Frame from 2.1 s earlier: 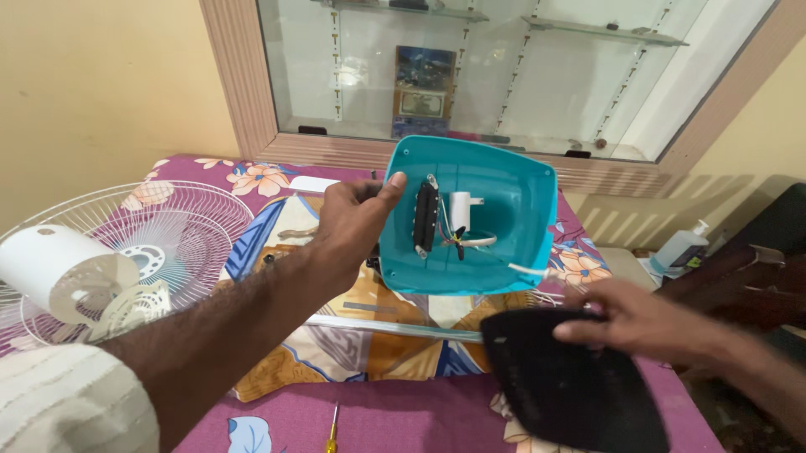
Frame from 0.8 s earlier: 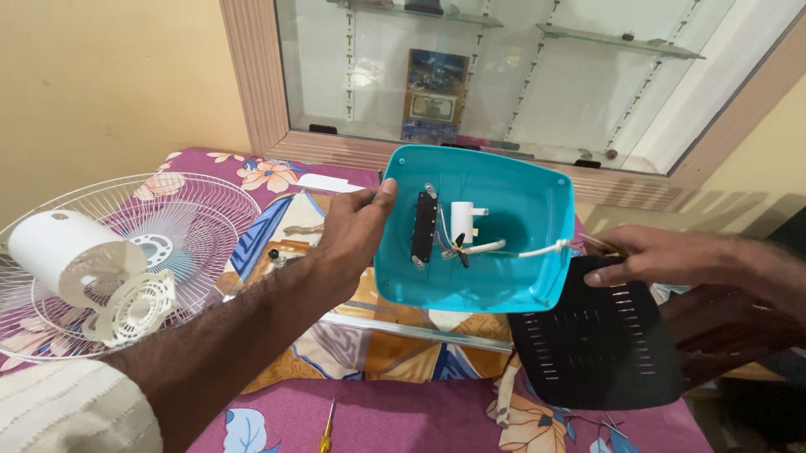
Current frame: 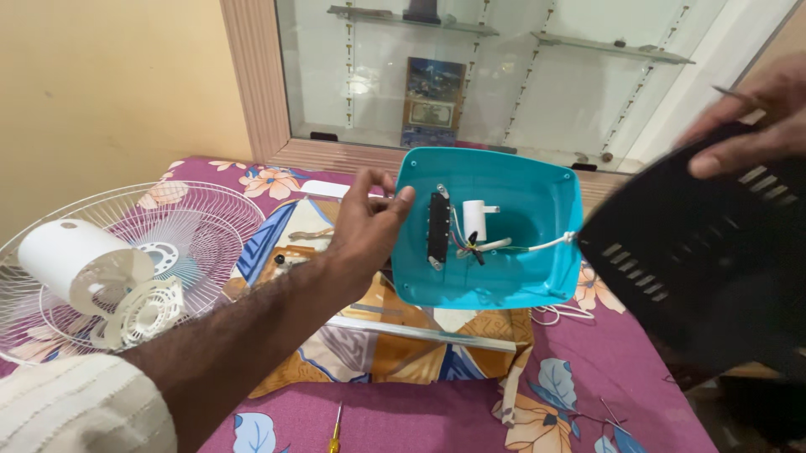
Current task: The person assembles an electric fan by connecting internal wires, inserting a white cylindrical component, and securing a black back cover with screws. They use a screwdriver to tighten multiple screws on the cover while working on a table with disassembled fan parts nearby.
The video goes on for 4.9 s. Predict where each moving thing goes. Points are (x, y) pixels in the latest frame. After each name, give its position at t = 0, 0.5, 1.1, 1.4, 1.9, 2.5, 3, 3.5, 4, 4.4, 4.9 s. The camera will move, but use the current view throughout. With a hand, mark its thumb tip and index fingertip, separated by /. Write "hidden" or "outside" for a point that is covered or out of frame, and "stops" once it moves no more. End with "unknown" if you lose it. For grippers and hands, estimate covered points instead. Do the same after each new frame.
teal fan base housing: (487, 229) (502, 218) (493, 204) (498, 210) (492, 207) (492, 221) (489, 222) (488, 218) (486, 219) (485, 212) (489, 209)
black vented cover: (712, 252) (518, 254) (477, 243) (482, 246) (491, 222) (502, 216) (497, 214) (495, 212) (493, 213) (491, 210) (497, 215)
yellow screwdriver: (743, 98) (705, 136) (665, 176) (589, 266) (631, 258) (635, 238) (644, 258) stops
left hand: (412, 189)/(395, 188) (435, 175)/(457, 184) (415, 178)/(428, 187) (428, 180)/(437, 191) (427, 182)/(429, 194) (433, 202)/(430, 196) (411, 204)/(401, 153) (400, 200)/(402, 182) (410, 202)/(411, 195) (401, 187)/(416, 194) (422, 205)/(426, 196)
right hand: (661, 175)/(650, 158) (476, 196)/(470, 171) (595, 172)/(608, 198) (532, 275)/(554, 311) (570, 266)/(585, 285) (584, 244)/(597, 258) (582, 240)/(597, 256) (588, 236)/(588, 245) (582, 241)/(583, 251) (587, 246)/(582, 238) (590, 247)/(587, 238)

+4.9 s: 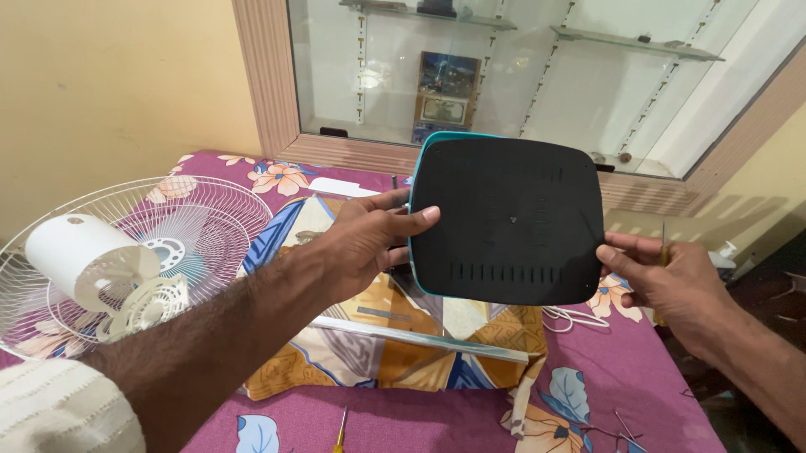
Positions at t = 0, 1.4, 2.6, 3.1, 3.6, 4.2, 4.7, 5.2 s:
teal fan base housing: (501, 214) (508, 228) (511, 214) (497, 212) (493, 200) (496, 208) (500, 198) (506, 203)
black vented cover: (510, 220) (616, 173) (557, 236) (499, 250) (508, 231) (524, 233) (519, 215) (519, 207)
yellow screwdriver: (662, 267) (710, 293) hidden hidden (639, 323) (654, 253) (635, 244) (634, 236)
left hand: (431, 210)/(436, 199) (449, 212)/(438, 193) (473, 194)/(469, 180) (440, 199)/(451, 204) (435, 182)/(443, 194) (430, 204)/(429, 161) (440, 199)/(430, 144) (438, 196)/(426, 145)
right hand: (608, 256)/(604, 245) (713, 204)/(705, 214) (528, 167)/(531, 149) (610, 137)/(634, 138) (580, 290)/(579, 285) (604, 223)/(602, 229) (598, 195)/(599, 204) (600, 189)/(590, 195)

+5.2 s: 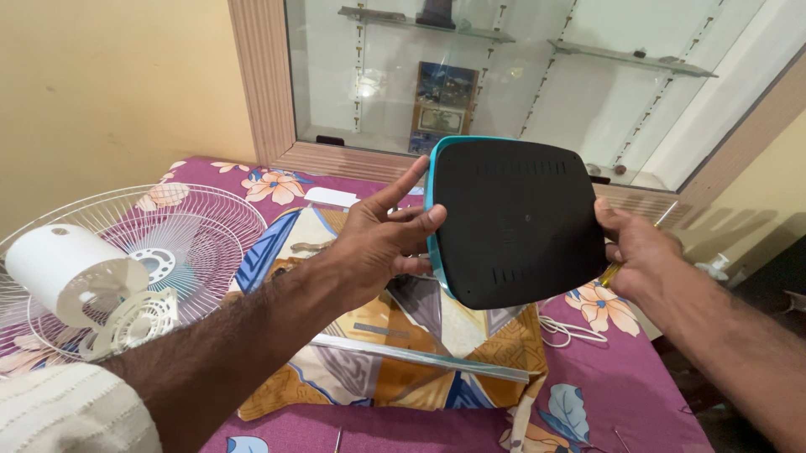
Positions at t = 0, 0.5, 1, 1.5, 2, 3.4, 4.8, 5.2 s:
teal fan base housing: (506, 218) (508, 211) (510, 212) (493, 199) (491, 202) (466, 275) (463, 269) (462, 269)
black vented cover: (520, 221) (520, 212) (520, 213) (500, 198) (498, 204) (461, 289) (459, 282) (459, 280)
yellow screwdriver: (633, 252) (635, 250) (649, 228) (621, 245) (600, 284) (556, 330) (545, 312) (553, 339)
left hand: (440, 212)/(428, 159) (434, 188)/(426, 155) (456, 211)/(427, 155) (427, 193)/(401, 151) (419, 192)/(412, 165) (410, 314)/(391, 272) (406, 323)/(392, 304) (403, 325)/(385, 297)
right hand: (599, 204)/(589, 209) (600, 199)/(598, 208) (600, 209)/(608, 219) (577, 206)/(575, 199) (578, 219)/(559, 246) (506, 306)/(516, 315) (493, 335)/(501, 310) (505, 349)/(505, 311)

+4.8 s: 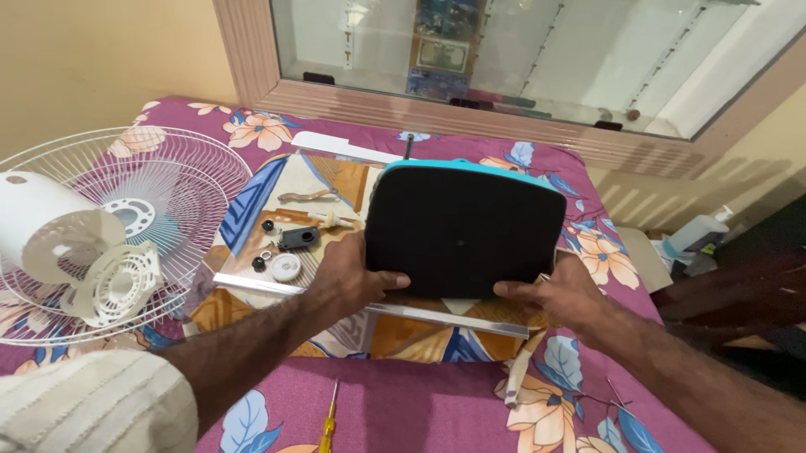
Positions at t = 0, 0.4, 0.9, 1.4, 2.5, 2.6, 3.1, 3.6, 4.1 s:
yellow screwdriver: (554, 271) (561, 298) (563, 284) (568, 294) (570, 305) (570, 303) (574, 305) (579, 345) (561, 362)
left hand: (406, 282)/(391, 261) (402, 284)/(383, 253) (398, 287)/(384, 263) (399, 235)/(379, 229) (354, 259)/(347, 239) (332, 266)/(330, 255) (270, 294)/(274, 285) (282, 319)/(285, 306) (292, 331)/(290, 319)
right hand: (497, 294)/(506, 267) (510, 309)/(510, 268) (516, 299)/(513, 279) (520, 271)/(526, 275) (521, 294)/(523, 282) (521, 295)/(526, 278) (530, 306)/(536, 286) (542, 327)/(543, 314) (522, 346)/(514, 341)

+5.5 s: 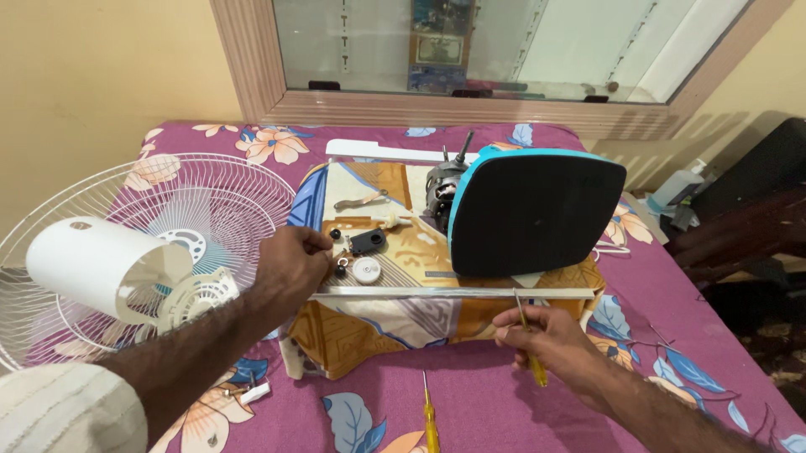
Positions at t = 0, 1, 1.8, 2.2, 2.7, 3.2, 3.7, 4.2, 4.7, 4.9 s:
yellow screwdriver: (531, 346) (557, 349) (550, 287) (629, 299) (650, 267) (598, 216) (561, 172) (549, 186) (540, 183) (539, 177)
small black rubber foot with screw: (340, 272) (344, 272) (496, 268) (571, 285) (602, 269) (543, 241) (514, 174) (507, 172) stops
left hand: (326, 260)/(325, 251) (342, 269)/(349, 267) (481, 271)/(494, 259) (567, 301)/(581, 288) (594, 281)/(607, 272) (535, 251)/(527, 226) (491, 181)/(483, 166) (492, 183)/(495, 159) stops
right hand: (498, 333)/(498, 330) (525, 341)/(523, 339) (522, 262)/(504, 276) (589, 277)/(569, 281) (607, 261)/(577, 265) (555, 238)/(540, 239) (518, 176)/(533, 150) (507, 184)/(540, 153) (505, 179)/(533, 152) (506, 176)/(532, 159)

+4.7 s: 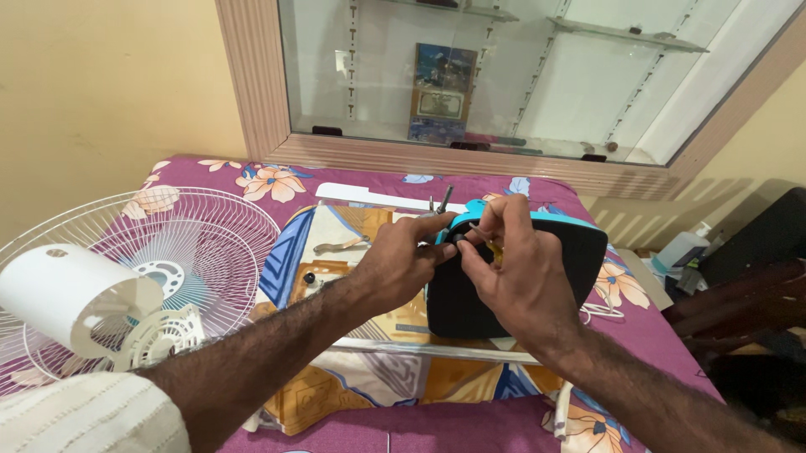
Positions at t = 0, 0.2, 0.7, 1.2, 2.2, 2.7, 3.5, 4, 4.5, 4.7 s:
yellow screwdriver: (496, 250) (495, 243) (522, 232) (502, 247) (502, 276) (479, 267) (491, 272) (493, 285) (479, 273) (489, 284)
left hand: (449, 251)/(455, 218) (453, 249)/(458, 215) (462, 245)/(461, 217) (460, 244)/(459, 224) (460, 243)/(459, 224) (460, 244)/(458, 224) (457, 244)/(455, 228) stops
right hand: (462, 243)/(489, 219) (463, 239)/(488, 225) (469, 237)/(492, 245) (494, 258)/(485, 235) (491, 276)/(487, 264) (483, 265)/(480, 266) (470, 263)/(480, 281) (476, 267)/(487, 279) (472, 258)/(472, 285) (481, 255)/(479, 275)

